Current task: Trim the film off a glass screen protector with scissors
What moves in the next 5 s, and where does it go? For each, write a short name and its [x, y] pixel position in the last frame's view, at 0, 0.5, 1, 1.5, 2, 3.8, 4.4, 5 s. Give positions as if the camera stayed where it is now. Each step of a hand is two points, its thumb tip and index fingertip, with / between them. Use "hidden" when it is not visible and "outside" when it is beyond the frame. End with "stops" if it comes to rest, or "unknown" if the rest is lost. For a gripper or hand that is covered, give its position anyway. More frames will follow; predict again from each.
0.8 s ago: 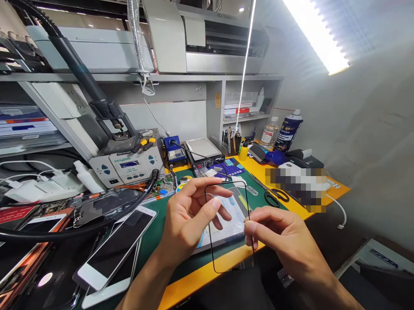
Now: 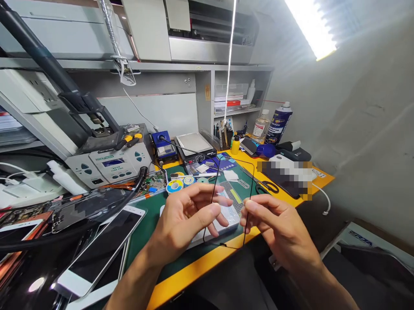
black-rimmed glass screen protector: [229, 203] [237, 194] [234, 201] [229, 214] [236, 199] [182, 165] [189, 176] [180, 169]
black-handled scissors: [257, 182] [257, 182] [257, 182] [257, 182] hidden [272, 182] [240, 224] [234, 227]
left hand: [223, 205]/[224, 193] [222, 198]/[221, 191] [215, 195]/[218, 191] [215, 195]/[216, 194] [209, 189]/[223, 188] [201, 187]/[203, 176] [209, 191]/[205, 185] [204, 188]/[202, 183]
right hand: [246, 205]/[245, 210] [248, 205]/[250, 210] [248, 213]/[241, 213] [247, 224]/[247, 231] [252, 184]/[255, 187] [274, 185]/[276, 189] [232, 253]/[239, 241] [228, 254]/[242, 242]

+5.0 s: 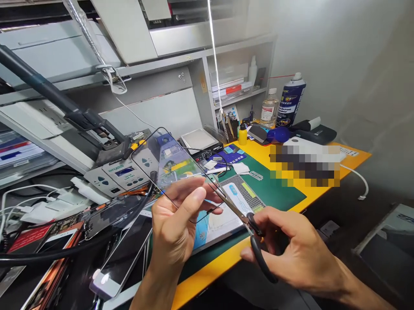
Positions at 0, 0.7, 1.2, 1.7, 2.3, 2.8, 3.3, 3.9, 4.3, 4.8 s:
left hand: [206, 189]/[204, 183] [202, 188]/[202, 182] [202, 189]/[203, 183] [201, 191]/[205, 187] [207, 191]/[209, 187] [210, 191]/[211, 187] [212, 192]/[213, 189] [211, 190]/[212, 188] [209, 190]/[213, 187] [214, 191]/[216, 187]
right hand: [244, 255]/[259, 240] [247, 244]/[263, 240] [251, 244]/[268, 245] [253, 237]/[278, 248] [259, 235]/[271, 240] [257, 238]/[275, 242] [255, 238]/[269, 234] [257, 233]/[269, 231] [265, 233]/[270, 231] [260, 236]/[274, 238]

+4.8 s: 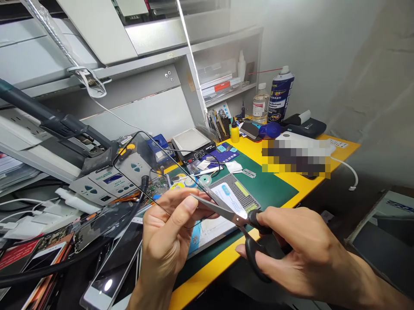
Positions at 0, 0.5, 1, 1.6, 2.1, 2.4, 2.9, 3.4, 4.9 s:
black-rimmed glass screen protector: [164, 176] [166, 175] [168, 177] [168, 178] [173, 179] [169, 178] stops
black-handled scissors: [243, 224] [245, 222] [245, 224] [244, 223] [244, 222] [250, 217] [245, 222] [246, 222] [247, 226]
left hand: [198, 197]/[200, 193] [200, 200]/[199, 197] [198, 198]/[201, 196] [198, 198]/[202, 198] [207, 200]/[205, 199] [201, 197]/[200, 194] [197, 198]/[201, 196] [201, 194]/[204, 194] [199, 197]/[200, 193]
right hand: [249, 239]/[264, 240] [253, 236]/[270, 243] [253, 238]/[273, 248] [253, 236]/[275, 251] [255, 233]/[272, 249] [252, 236]/[271, 235] [249, 241]/[266, 239] [251, 242]/[270, 245] [252, 245]/[268, 242]

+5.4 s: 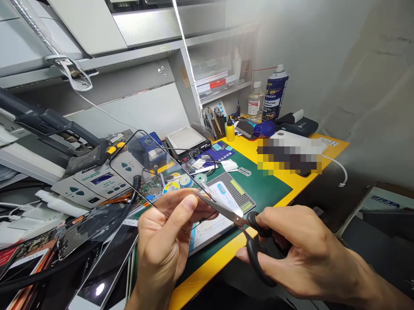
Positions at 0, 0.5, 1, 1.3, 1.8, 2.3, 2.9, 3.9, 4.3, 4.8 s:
black-handled scissors: [244, 225] [243, 223] [256, 218] [252, 223] [243, 226] [241, 225] stops
right hand: [249, 242]/[270, 245] [247, 241]/[275, 253] [249, 241]/[271, 236] [243, 248]/[265, 240] [241, 250]/[261, 247] [243, 244]/[263, 246] [241, 244]/[272, 247] [244, 241]/[267, 246] [244, 241]/[271, 248] [243, 243]/[272, 246]

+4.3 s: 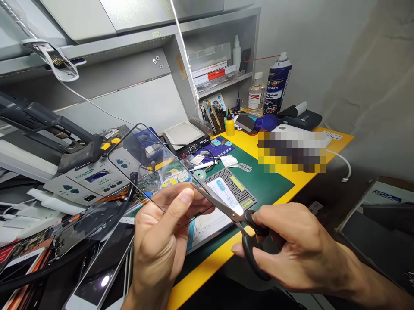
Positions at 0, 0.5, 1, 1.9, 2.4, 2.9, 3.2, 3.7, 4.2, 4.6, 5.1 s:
black-rimmed glass screen protector: [160, 172] [159, 173] [161, 171] [157, 173] [149, 177] [147, 179] [224, 241] [248, 283] [237, 281] [232, 304] outside
black-handled scissors: [240, 221] [240, 221] [240, 220] [251, 212] [245, 213] [251, 201] [279, 192] [306, 234] [309, 247] [285, 261] [280, 265]
left hand: [190, 190]/[193, 188] [191, 191]/[193, 189] [192, 191]/[195, 189] [195, 187]/[192, 186] [188, 189]/[188, 188] [188, 190]/[188, 187] [193, 206]/[201, 196] [208, 235]/[231, 236] [181, 252]/[193, 214] [213, 273]/[212, 247] [207, 268]/[201, 247]
right hand: [244, 240]/[273, 248] [243, 242]/[274, 246] [248, 237]/[275, 248] [238, 225]/[263, 230] [235, 244]/[257, 236] [237, 234]/[248, 228] [272, 225]/[264, 227] [281, 305]/[290, 254] [275, 309]/[292, 272] outside/[271, 278] outside/[274, 297]

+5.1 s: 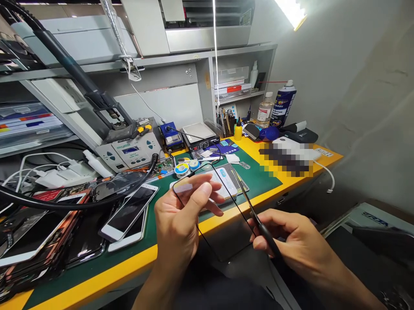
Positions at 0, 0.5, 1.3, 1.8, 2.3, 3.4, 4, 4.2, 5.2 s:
black-rimmed glass screen protector: [213, 211] [218, 225] [220, 234] [204, 177] [203, 174] [153, 123] [154, 126] [156, 123] [160, 123]
black-handled scissors: [255, 217] [251, 232] [281, 188] [263, 186] [249, 175] [211, 170] stops
left hand: [213, 183]/[210, 179] [215, 187]/[214, 186] [217, 206]/[223, 191] [213, 201]/[236, 205] [208, 183]/[209, 177] [176, 132]/[180, 132] [176, 135]/[179, 135] stops
right hand: [248, 240]/[248, 236] [247, 265]/[251, 259] [262, 200]/[259, 206] [247, 215]/[245, 200] [229, 202]/[238, 190] [204, 183]/[212, 190] [202, 184]/[223, 177] [204, 182]/[225, 178] [206, 176]/[222, 180]

